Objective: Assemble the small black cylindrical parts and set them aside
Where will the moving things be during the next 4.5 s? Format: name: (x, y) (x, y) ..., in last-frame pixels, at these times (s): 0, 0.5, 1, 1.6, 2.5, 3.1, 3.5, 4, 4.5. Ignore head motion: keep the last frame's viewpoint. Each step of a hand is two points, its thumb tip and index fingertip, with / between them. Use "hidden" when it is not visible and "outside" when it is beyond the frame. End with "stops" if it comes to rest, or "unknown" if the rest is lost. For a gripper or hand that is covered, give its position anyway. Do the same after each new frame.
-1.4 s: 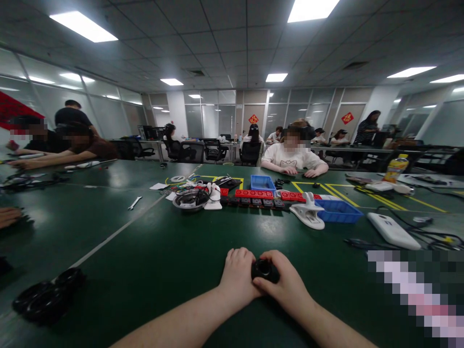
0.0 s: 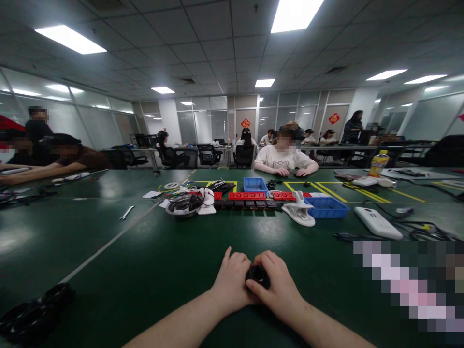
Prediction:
black cylindrical part: (258, 277) (254, 284) (257, 281) (258, 278) (257, 283) (257, 279) (247, 283) (257, 279) (256, 281)
left hand: (265, 301)/(255, 272) (257, 305)/(259, 278) (262, 307)/(261, 265) (266, 303)/(254, 275) (261, 308)/(261, 261) (263, 299)/(255, 275) (254, 303)/(258, 285) (266, 311)/(256, 269) (264, 304)/(260, 274)
right hand: (250, 279)/(255, 269) (261, 287)/(250, 287) (255, 282)/(250, 268) (247, 279)/(256, 273) (258, 287)/(248, 273) (250, 283)/(253, 273) (262, 292)/(253, 299) (249, 280)/(254, 268) (254, 279)/(249, 272)

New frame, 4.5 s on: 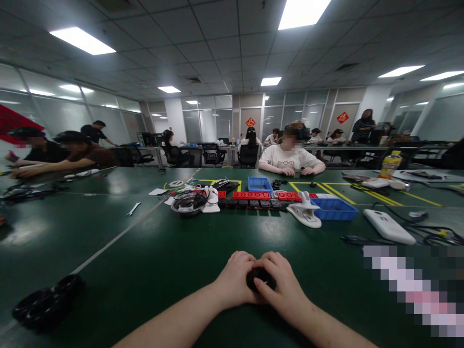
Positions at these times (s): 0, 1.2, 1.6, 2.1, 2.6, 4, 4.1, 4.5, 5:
black cylindrical part: (260, 280) (263, 280) (259, 284) (254, 290) (262, 278) (262, 277) (262, 275) (262, 277) (256, 285)
left hand: (268, 304)/(264, 273) (272, 307)/(259, 274) (264, 303)/(258, 282) (263, 313)/(264, 281) (266, 299)/(259, 276) (266, 300)/(258, 279) (265, 295)/(258, 277) (266, 298)/(261, 278) (257, 304)/(259, 287)
right hand: (259, 279)/(253, 272) (254, 280)/(259, 274) (264, 286)/(255, 282) (265, 293)/(252, 292) (255, 279)/(259, 273) (255, 276)/(264, 271) (257, 273)/(264, 269) (258, 274)/(262, 269) (265, 291)/(254, 290)

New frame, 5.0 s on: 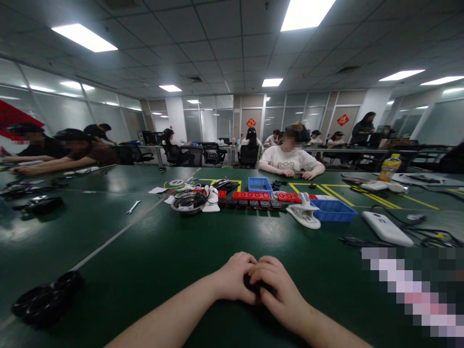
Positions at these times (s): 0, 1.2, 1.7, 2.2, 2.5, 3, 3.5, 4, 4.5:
left hand: (255, 303)/(258, 286) (264, 311)/(266, 283) (262, 316)/(271, 277) (272, 314)/(259, 277) (264, 303)/(258, 276) (258, 306)/(261, 283) (272, 314)/(259, 271) (265, 304)/(262, 273) (258, 307)/(266, 276)
right hand: (264, 290)/(253, 289) (257, 281)/(253, 278) (263, 288)/(251, 294) (251, 281)/(259, 270) (255, 280)/(255, 272) (267, 294)/(256, 304) (257, 275)/(257, 260) (259, 280)/(253, 273) (266, 300)/(257, 309)

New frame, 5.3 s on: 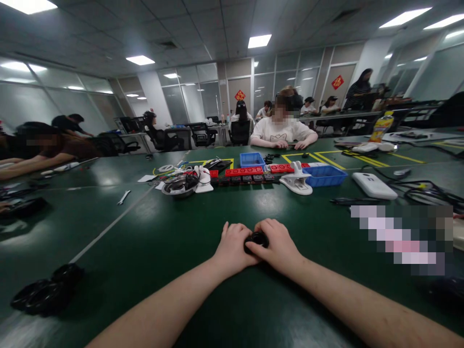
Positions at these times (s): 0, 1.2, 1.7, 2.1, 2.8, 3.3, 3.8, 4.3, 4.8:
black cylindrical part: (256, 242) (257, 248) (257, 247) (248, 252) (258, 248) (256, 251) (254, 255) (258, 246) (255, 249)
left hand: (260, 258)/(254, 241) (268, 271)/(258, 234) (259, 264)/(258, 242) (258, 270)/(260, 241) (270, 277)/(258, 238) (262, 271)/(261, 247) (259, 274)/(264, 242) (265, 272)/(259, 241) (258, 264)/(259, 245)
right hand: (250, 243)/(255, 236) (249, 244)/(254, 234) (252, 247)/(250, 242) (259, 260)/(257, 271) (250, 248)/(255, 237) (251, 253)/(249, 246) (258, 260)/(244, 251) (249, 253)/(254, 241) (254, 252)/(248, 244)

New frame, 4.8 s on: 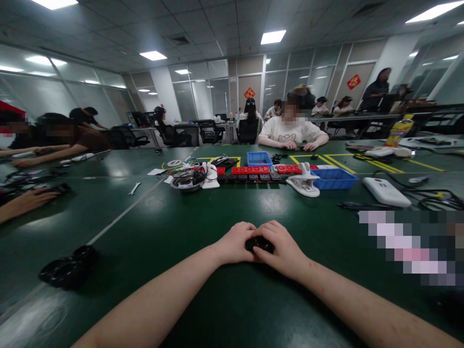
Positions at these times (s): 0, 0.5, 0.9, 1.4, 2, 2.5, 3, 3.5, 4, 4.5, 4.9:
left hand: (261, 260)/(263, 243) (261, 263)/(265, 242) (271, 272)/(266, 233) (262, 264)/(262, 244) (268, 269)/(268, 234) (268, 265)/(265, 240) (258, 264)/(262, 245) (266, 269)/(269, 234) (268, 265)/(260, 241) (258, 259)/(263, 244) (263, 264)/(265, 233)
right hand: (258, 249)/(253, 240) (261, 257)/(248, 252) (253, 248)/(257, 235) (257, 249)/(253, 243) (257, 251)/(253, 238) (254, 248)/(259, 242) (260, 253)/(250, 249) (258, 248)/(252, 237) (254, 245)/(260, 238) (263, 249)/(252, 247) (262, 251)/(252, 239)

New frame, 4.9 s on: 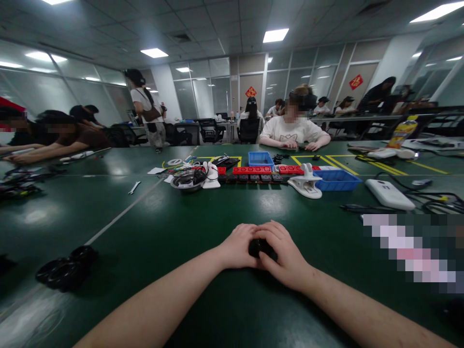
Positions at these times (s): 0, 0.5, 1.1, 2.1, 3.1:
left hand: (264, 267)/(267, 235) (268, 267)/(260, 238) (262, 266)/(264, 249) (266, 265)/(263, 244) (269, 270)/(269, 233)
right hand: (264, 254)/(253, 242) (255, 248)/(262, 237) (264, 255)/(256, 251) (254, 251)/(261, 242) (258, 252)/(256, 238)

